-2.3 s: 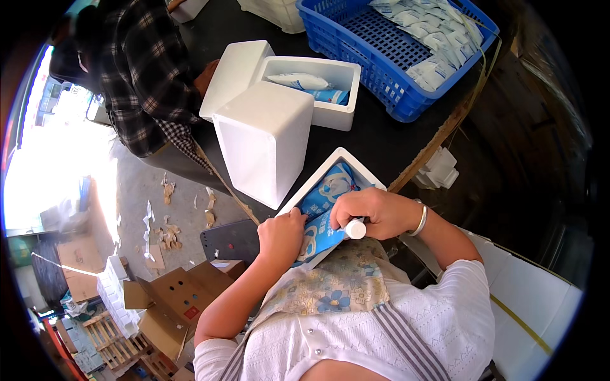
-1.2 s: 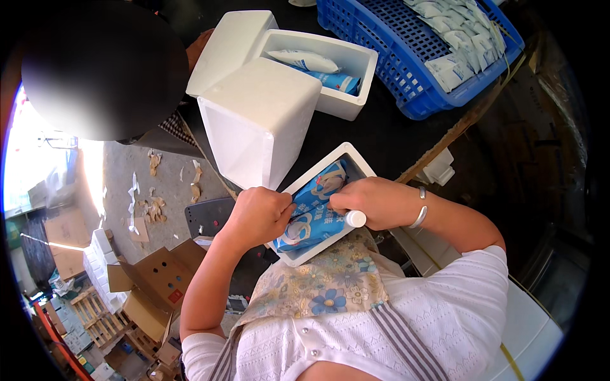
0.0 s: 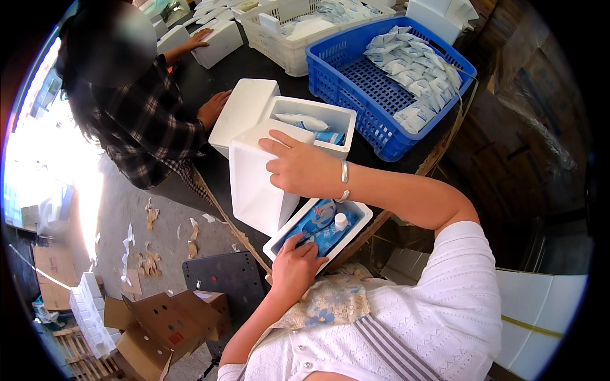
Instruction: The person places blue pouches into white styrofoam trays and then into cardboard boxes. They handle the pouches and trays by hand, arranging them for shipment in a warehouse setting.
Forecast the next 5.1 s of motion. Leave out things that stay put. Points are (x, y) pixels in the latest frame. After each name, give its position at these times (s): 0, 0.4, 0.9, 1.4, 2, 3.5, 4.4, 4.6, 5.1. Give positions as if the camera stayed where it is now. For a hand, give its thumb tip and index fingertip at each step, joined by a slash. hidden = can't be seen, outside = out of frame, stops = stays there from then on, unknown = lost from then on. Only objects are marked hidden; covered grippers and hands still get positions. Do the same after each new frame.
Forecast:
white styrofoam box: (318, 231) (318, 237) (299, 236) (291, 222) stops
empty white styrofoam box: (267, 176) (370, 47) (360, 77) stops
white styrofoam lid: (243, 111) (243, 111) (243, 111) (243, 111) (197, 84) (408, 103) stops
left hand: (323, 263)/(315, 250) (293, 244)/(281, 228) (278, 252)/(268, 251) (253, 170)/(226, 154) (237, 133)/(191, 111) (321, 313)/(316, 310) (297, 317)/(298, 314) (251, 277)/(252, 271) (220, 159)/(203, 152)
right hand: (288, 180)/(286, 176) (421, 104)/(438, 97) (350, 103)/(355, 92) (305, 136)/(309, 126) (282, 130)/(287, 109) (326, 304)/(321, 308) (321, 307)/(323, 304) (318, 300)/(320, 297) (367, 259)/(365, 260)

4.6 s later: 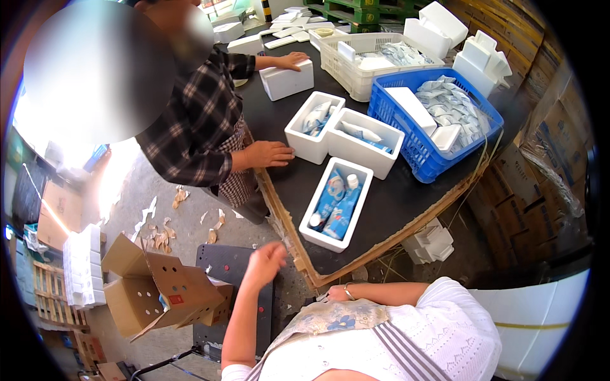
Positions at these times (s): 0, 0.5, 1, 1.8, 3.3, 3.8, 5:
white ice pack: (360, 131) (360, 131) (345, 136) (343, 100) (336, 105) stops
left hand: (282, 251)/(283, 248) (286, 141)/(273, 132) (302, 128)/(292, 131) (312, 130)/(303, 126) (329, 313)/(329, 311) (329, 312)/(330, 315) (295, 198)/(287, 197)
right hand: (328, 304)/(331, 302) (394, 251)/(390, 256) (351, 144)/(353, 134) (343, 98)/(346, 88) (346, 310)/(347, 309) (342, 311)/(343, 309) (386, 74)/(385, 85)

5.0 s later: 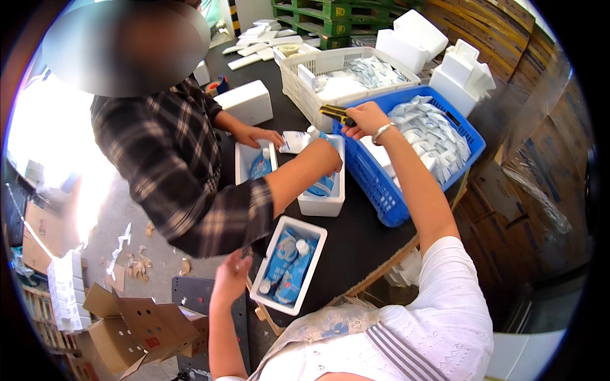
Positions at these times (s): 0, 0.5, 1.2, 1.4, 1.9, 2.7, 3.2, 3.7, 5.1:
yellow and black utility knife: (337, 114) (311, 96) (266, 172) stops
white ice pack: hidden hidden hidden hidden hidden hidden hidden (397, 189) (286, 247)
left hand: (248, 260)/(241, 256) (268, 269)/(264, 267) (268, 271)/(267, 276) (274, 278)/(268, 275) (275, 284)/(263, 274) (266, 295)/(255, 277) (273, 280)/(264, 271) (272, 262)/(268, 263) (313, 258)/(278, 233)
right hand: (346, 111)/(345, 123) (318, 96)/(311, 101) (312, 150)/(302, 160) (319, 254)/(316, 232) (290, 256)/(292, 252) (421, 146)/(424, 141) (445, 160)/(447, 155) (409, 195)/(405, 165) (335, 220)/(338, 198)

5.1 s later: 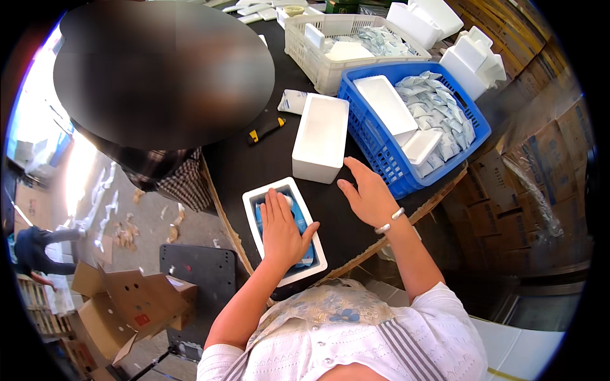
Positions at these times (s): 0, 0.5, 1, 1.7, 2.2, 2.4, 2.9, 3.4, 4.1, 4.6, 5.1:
white styrofoam box: (284, 231) (287, 226) (279, 154) stops
white styrofoam box: (319, 137) (332, 167) (336, 173) hidden hidden hidden (340, 172) stops
white ice pack: (284, 211) (279, 137) stops
blue spouted pouch: hidden hidden hidden (124, 327) (120, 328) (89, 341) (101, 314) (288, 289) (322, 241) (318, 187) (325, 151)
blue spouted pouch: hidden hidden hidden (123, 310) (129, 317) (96, 325) (133, 316) (336, 310) (397, 241) (379, 170) (355, 136)
left hand: (314, 224)/(278, 195) (280, 255)/(274, 252) (249, 214)/(226, 203) (159, 348)/(143, 344) (152, 347)/(144, 346) (128, 360)/(127, 347) (119, 336)/(113, 308) (268, 286)/(303, 252) (317, 226)/(328, 221) (310, 160)/(303, 160) (323, 132)/(313, 140)
right hand: (343, 185)/(347, 162) (361, 190)/(347, 178) (381, 194)/(372, 177) (126, 310)/(120, 307) (121, 312)/(120, 314) (93, 319)/(89, 326) (132, 368)/(106, 347) (316, 276)/(284, 259) (415, 259)/(406, 204) (391, 174)/(405, 149) (360, 145)/(380, 133)

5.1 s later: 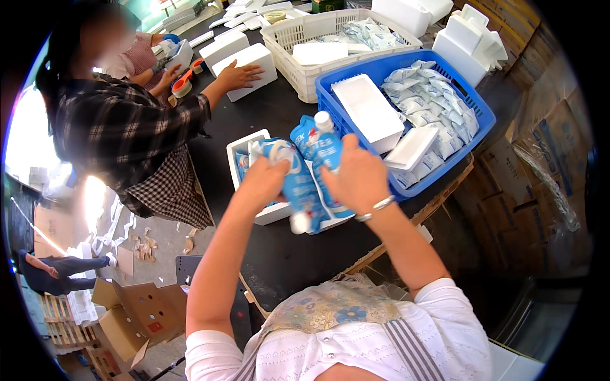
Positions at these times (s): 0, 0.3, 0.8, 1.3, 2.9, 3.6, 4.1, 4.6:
blue spouted pouch: (291, 181) (306, 184) (309, 203) (298, 189) (303, 191) (301, 182) (306, 179) hidden
blue spouted pouch: (322, 160) (321, 169) (328, 199) (330, 195) (330, 195) (330, 195) (330, 195) hidden
white ice pack: hidden hidden hidden hidden (414, 105) (325, 181) (306, 192) (297, 202)
left hand: (288, 161)/(284, 166) (309, 165)/(301, 176) (303, 193)/(294, 185) (318, 201)/(319, 191) (325, 206)/(313, 162) (322, 221)/(322, 211) (327, 220)/(324, 209) (151, 311)/(142, 307)
right hand: (327, 170)/(350, 152) (317, 184)/(335, 169) (328, 206)/(330, 199) (418, 114)/(422, 110) (423, 124)/(425, 114) (350, 144)/(353, 135) (321, 190)/(330, 177) (358, 163)/(361, 153)

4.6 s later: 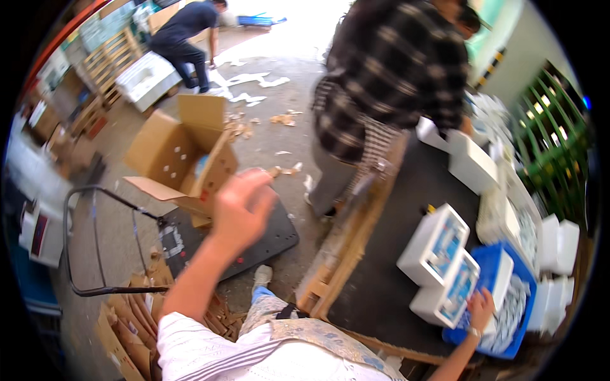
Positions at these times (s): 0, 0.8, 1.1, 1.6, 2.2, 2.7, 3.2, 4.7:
blue spouted pouch: (201, 165) (185, 171) (158, 108) (454, 233) (563, 161) hidden hidden hidden
brown cardboard box with holes: (188, 160) (188, 160) (188, 160) (188, 160) (188, 160) (188, 160) (186, 159) (205, 172)
left hand: (276, 203)/(275, 189) (191, 167)/(192, 172) (145, 141)/(172, 114) (309, 263)/(308, 231) (296, 282)/(282, 254) (224, 226)/(206, 205) (202, 178)/(197, 170) (173, 166)/(159, 149)
right hand: (476, 293)/(478, 290) (447, 284)/(454, 278) (330, 221)/(349, 186) (457, 223)/(446, 213) (531, 246)/(527, 224) (497, 374)/(503, 361) (224, 353)/(174, 295) (214, 199)/(233, 182)

